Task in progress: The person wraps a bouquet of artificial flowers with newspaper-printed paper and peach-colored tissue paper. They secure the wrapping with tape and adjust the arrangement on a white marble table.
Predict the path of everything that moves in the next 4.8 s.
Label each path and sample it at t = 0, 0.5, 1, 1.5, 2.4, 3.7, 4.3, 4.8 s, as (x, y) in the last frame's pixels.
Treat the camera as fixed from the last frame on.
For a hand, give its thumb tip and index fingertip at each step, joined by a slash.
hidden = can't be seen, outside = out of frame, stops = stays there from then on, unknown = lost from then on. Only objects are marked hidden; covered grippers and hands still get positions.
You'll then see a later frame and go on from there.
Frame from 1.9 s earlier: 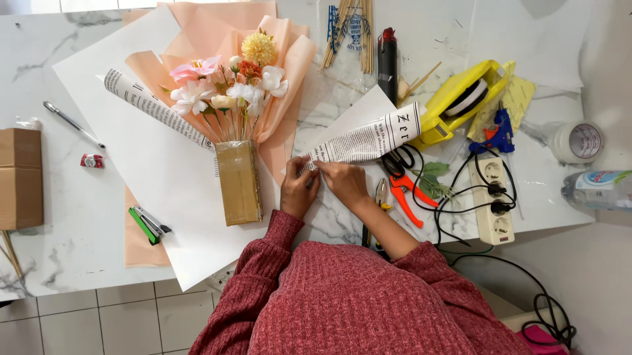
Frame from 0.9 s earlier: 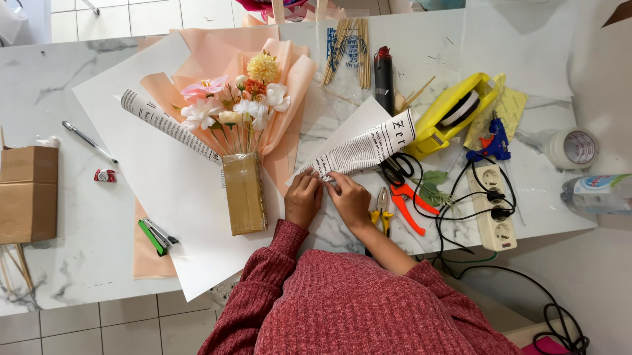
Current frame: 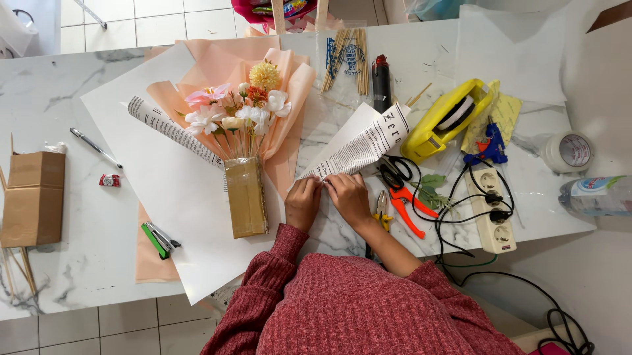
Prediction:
newspaper-print wrapping sheet: (362, 146) (358, 123) (344, 111) (320, 113) (336, 118) (328, 122) (334, 124) (324, 128)
left hand: (320, 183)/(318, 186) (320, 177)/(319, 180) (320, 175)/(318, 179) (325, 182)/(321, 177) (318, 179)/(319, 179) (322, 181)/(317, 177) (314, 178)/(316, 179) (308, 176)/(310, 178)
right hand: (325, 185)/(326, 181) (327, 175)/(334, 176) (325, 172)/(327, 172) (325, 174)/(326, 171) (326, 176)/(328, 175) stops

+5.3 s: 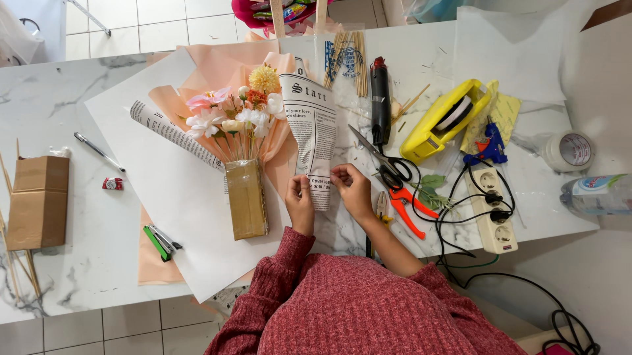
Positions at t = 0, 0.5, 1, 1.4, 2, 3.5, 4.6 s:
newspaper-print wrapping sheet: (312, 133) (342, 120) (334, 139) (332, 142) (339, 157) (343, 159) (340, 166)
left hand: (301, 177)/(306, 178) (337, 190)/(339, 179) (329, 201)/(330, 183) (341, 212)/(331, 186) (339, 229)/(334, 197) (350, 230)/(340, 199) (336, 229)/(332, 203)
right hand: (332, 176)/(333, 171) (340, 165)/(335, 167) (332, 190)/(339, 178) (344, 173)/(348, 154) (346, 133)/(367, 99) (326, 164)/(327, 142) (353, 132)/(359, 113)

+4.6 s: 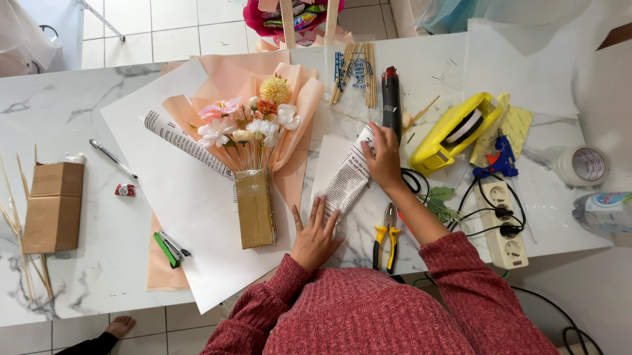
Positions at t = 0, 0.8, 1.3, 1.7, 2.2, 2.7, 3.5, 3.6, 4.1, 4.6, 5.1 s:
newspaper-print wrapping sheet: (349, 175) (347, 176) (344, 178) (338, 175) (328, 168) (328, 157) (330, 154) (329, 152) (334, 144) (330, 143) (334, 149)
artificial flower bouquet with peach wrap and cardboard base: (249, 146) (249, 146) (249, 146) (249, 146) (248, 145) (259, 150) (272, 154) (272, 153) (275, 155) (273, 155) (278, 159)
left hand: (343, 238)/(340, 211) (346, 239)/(345, 209) (337, 234)/(344, 208) (312, 208)/(306, 188) (276, 217)/(274, 192) (289, 222)/(293, 205) (296, 211)/(295, 193) (297, 211)/(296, 193) (302, 210)/(300, 192) (299, 212)/(299, 195) (300, 218)/(301, 201)
right hand: (362, 141)/(369, 122) (330, 182)/(332, 164) (342, 173)/(341, 151) (338, 197)/(351, 173) (326, 207)/(323, 196) (310, 220)/(306, 196) (316, 201)/(314, 188) (312, 201)/(312, 190) (308, 202)/(307, 188) (308, 197)/(303, 187) (310, 200)/(314, 191)

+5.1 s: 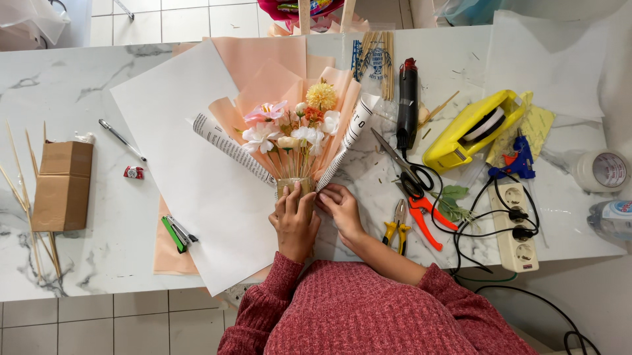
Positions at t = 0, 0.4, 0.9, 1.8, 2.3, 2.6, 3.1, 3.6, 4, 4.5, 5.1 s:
newspaper-print wrapping sheet: (348, 143) (353, 142) (354, 145) (356, 145) (360, 151) (363, 151) (367, 152) (366, 149) (367, 147) (370, 151) (363, 184)
artificial flower bouquet with peach wrap and cardboard base: (291, 151) (294, 152) (297, 155) (301, 161) (305, 159) (306, 158) (308, 157) (306, 158) (306, 158) (308, 156) (314, 160)
left hand: (311, 212)/(313, 196) (315, 211)/(312, 180) (320, 211)/(318, 181) (323, 208)/(320, 185) (324, 203)/(320, 187) (325, 201)/(322, 190) (325, 200)/(323, 200) (323, 200)/(322, 201) (321, 198)/(320, 190) (322, 197)/(319, 194) (307, 200)/(307, 198)
right hand: (320, 195)/(325, 185) (325, 189)/(331, 187) (331, 195)/(335, 190) (326, 194)/(333, 192) (329, 198)/(330, 196) (328, 196)/(329, 195) (329, 195)/(329, 194) (332, 198)/(328, 192) (330, 189)/(328, 190) (329, 192)/(327, 193) (373, 185)/(377, 168)

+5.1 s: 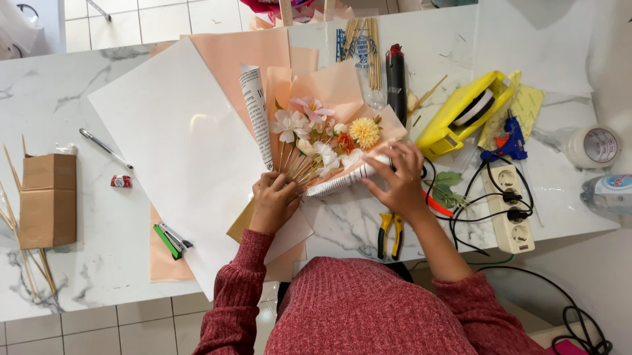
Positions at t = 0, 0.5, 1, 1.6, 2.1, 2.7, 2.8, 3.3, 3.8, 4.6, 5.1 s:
newspaper-print wrapping sheet: (353, 176) (353, 191) (359, 180) (356, 182) (355, 184) (354, 179) (355, 179) (353, 174) stops
right hand: (362, 176)/(365, 158) (373, 202)/(372, 195) (412, 160)/(406, 158) (404, 170)/(391, 165) (402, 174)/(395, 168) (457, 159)/(469, 146) (460, 149)/(464, 141) (440, 146)/(442, 147) (449, 146)/(440, 146) (433, 160)/(445, 143) (441, 145)/(444, 147)

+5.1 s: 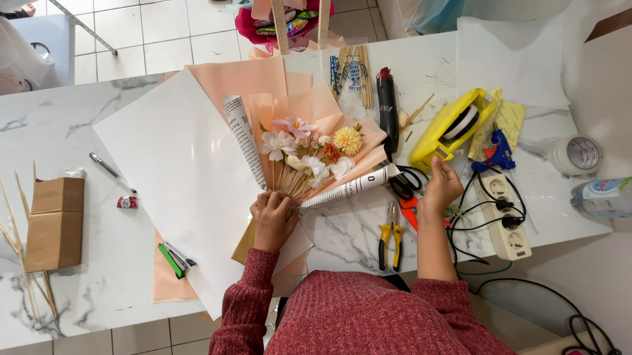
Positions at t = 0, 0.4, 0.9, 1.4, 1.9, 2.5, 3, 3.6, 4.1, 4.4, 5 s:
newspaper-print wrapping sheet: (352, 186) (352, 186) (353, 186) (353, 186) (352, 186) (355, 184) (352, 175) (352, 173) (352, 176) (352, 178) (347, 169)
left hand: (294, 210)/(296, 207) (294, 210)/(296, 207) (294, 211)/(296, 207) (294, 212)/(296, 207) (293, 211)/(296, 207) (298, 211)/(285, 196) (298, 212)/(283, 199) (296, 211)/(283, 206) (300, 211)/(291, 207) (296, 209)/(295, 210) (299, 210)/(297, 214)
right hand: (435, 157)/(438, 159) (437, 159)/(438, 160) (437, 160)/(439, 161) (428, 165)/(437, 158) (436, 167)/(434, 167) (321, 213)/(308, 204) (302, 210)/(289, 200) (302, 207)/(290, 192) (304, 215)/(309, 207) (306, 214)/(307, 210) (307, 210)/(307, 208)

